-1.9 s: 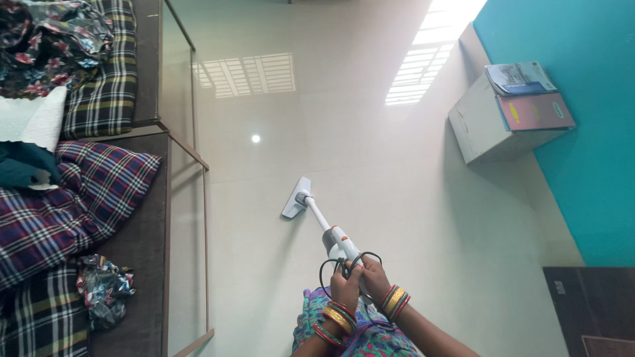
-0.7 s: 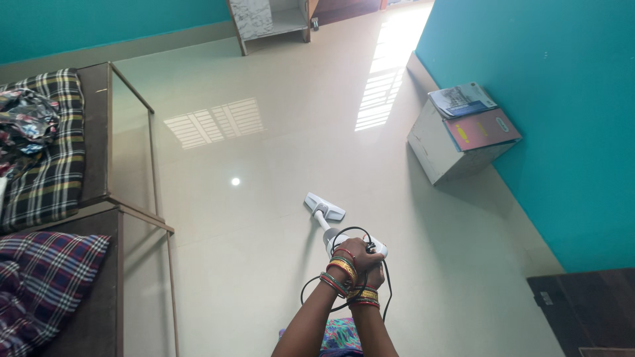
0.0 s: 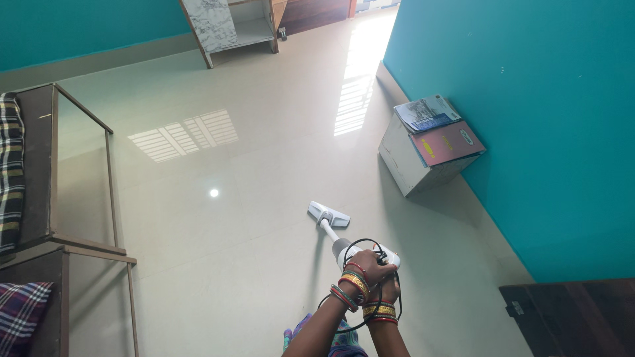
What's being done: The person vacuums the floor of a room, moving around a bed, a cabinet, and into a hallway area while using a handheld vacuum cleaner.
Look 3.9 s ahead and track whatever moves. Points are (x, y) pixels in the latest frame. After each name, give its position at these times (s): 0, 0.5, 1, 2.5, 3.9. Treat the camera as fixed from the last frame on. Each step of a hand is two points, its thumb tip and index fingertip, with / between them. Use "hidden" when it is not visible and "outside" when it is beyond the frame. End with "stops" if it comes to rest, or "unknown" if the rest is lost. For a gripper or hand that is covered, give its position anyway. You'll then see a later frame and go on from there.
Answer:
white corded stick vacuum cleaner: (345, 249) (360, 237) (353, 224) (230, 208) (285, 164)
left hand: (396, 267)/(378, 269) (404, 250)/(388, 258) (381, 226)/(379, 233) (249, 206)/(250, 211) (309, 166)/(307, 173)
right hand: (392, 262)/(381, 257) (398, 248)/(394, 246) (381, 225)/(374, 227) (264, 208)/(259, 212) (316, 168)/(319, 170)

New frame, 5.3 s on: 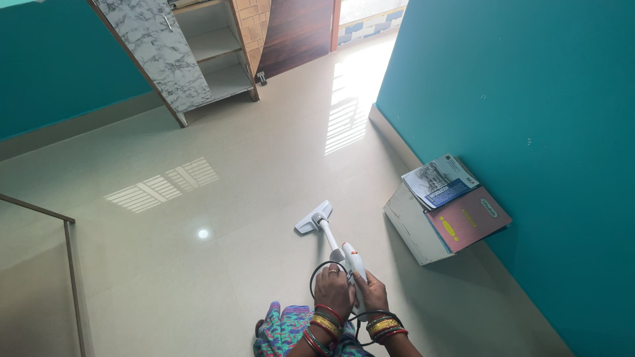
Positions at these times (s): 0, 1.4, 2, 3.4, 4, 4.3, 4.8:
white corded stick vacuum cleaner: (339, 259) (304, 215) (281, 208) (301, 172) (312, 163) (311, 155) (297, 138)
left hand: (353, 287)/(343, 278) (295, 207)/(308, 225) (282, 208)/(291, 212) (318, 179)/(321, 179) (333, 169)/(337, 172) (326, 159)/(332, 162) (313, 159)/(318, 180)
right hand: (355, 272)/(350, 268) (304, 219)/(299, 226) (284, 213)/(279, 220) (339, 224)/(338, 233) (328, 178)/(334, 171) (327, 164)/(332, 151) (309, 143)/(317, 134)

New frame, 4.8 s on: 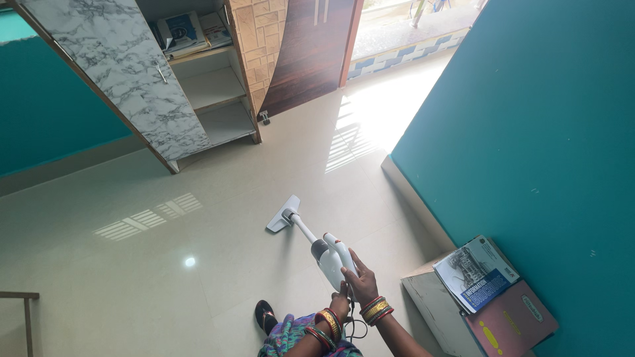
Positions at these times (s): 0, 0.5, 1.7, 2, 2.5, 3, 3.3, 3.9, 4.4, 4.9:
white corded stick vacuum cleaner: (326, 256) (296, 233) (255, 197) (255, 182) (255, 148) (244, 122) (233, 119) (217, 134) (202, 165) (171, 197)
left hand: (343, 275)/(346, 294) (312, 254)/(328, 274) (282, 263)/(282, 256) (284, 244)/(280, 239) (288, 204)/(282, 208) (288, 164)/(280, 170) (286, 157)/(278, 165) (285, 163)/(282, 170) (277, 189)/(279, 195) (254, 223)/(255, 226)
right hand: (343, 269)/(350, 249) (304, 247)/(318, 227) (267, 201)/(280, 185) (267, 185)/(278, 170) (267, 151)/(275, 139) (256, 124)/(257, 110) (245, 121)/(243, 108) (233, 136)/(222, 124) (218, 166)/(205, 153) (188, 208)/(175, 192)

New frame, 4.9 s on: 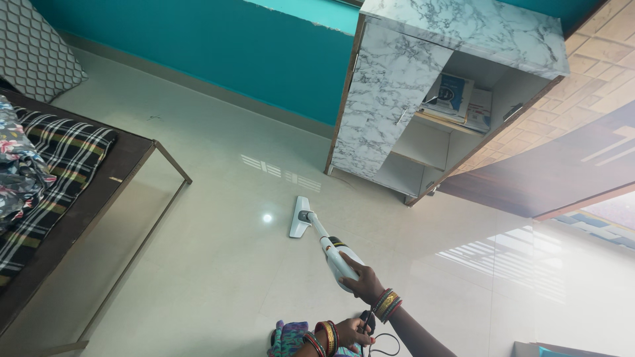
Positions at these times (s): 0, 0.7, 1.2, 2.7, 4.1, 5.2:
white corded stick vacuum cleaner: (336, 255) (272, 259) (251, 249) (295, 163) (312, 115) (261, 100)
left hand: (378, 340)/(372, 331) (306, 300)/(302, 301) (257, 278)/(255, 268) (312, 179)/(296, 175) (344, 144)/(330, 150) (301, 115)/(298, 128)
right hand: (342, 281)/(341, 251) (283, 264)/(295, 243) (265, 251)/(268, 247) (319, 162)/(317, 164) (322, 116)/(321, 120) (273, 96)/(271, 99)

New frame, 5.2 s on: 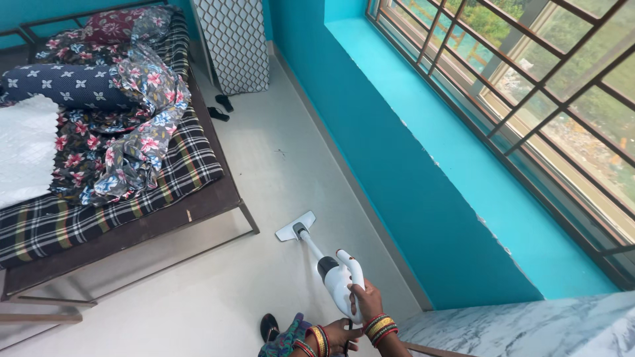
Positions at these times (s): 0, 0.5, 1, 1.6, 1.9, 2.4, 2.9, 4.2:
white corded stick vacuum cleaner: (335, 276) (298, 245) (262, 225) (251, 203) (251, 181) (265, 152) (263, 138) (242, 90)
left hand: (366, 329)/(358, 325) (326, 297)/(324, 298) (292, 269)/(295, 273) (279, 244)/(287, 246) (283, 218)/(286, 223) (298, 183)/(298, 191) (297, 173)/(296, 178) (257, 115)/(259, 122)
right hand: (350, 285)/(348, 281) (309, 257)/(308, 253) (268, 236)/(270, 233) (255, 215)/(258, 213) (257, 192)/(260, 191) (274, 158)/(275, 159) (271, 146)/(271, 147) (249, 93)/(249, 96)

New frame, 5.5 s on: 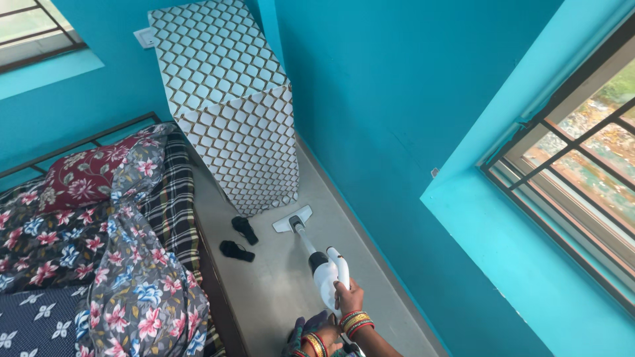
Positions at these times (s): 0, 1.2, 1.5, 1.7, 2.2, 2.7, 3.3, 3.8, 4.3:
white corded stick vacuum cleaner: (324, 273) (337, 257) (345, 279) (355, 307) outside outside outside outside outside
left hand: (352, 321)/(343, 308) (347, 320)/(353, 311) (350, 349)/(358, 343) outside outside outside outside (366, 341)/(368, 348) (403, 317)/(405, 329)
right hand: (336, 282)/(336, 283) (361, 263)/(359, 266) (371, 289)/(369, 292) (382, 322)/(380, 325) outside outside outside outside (440, 356)/outside

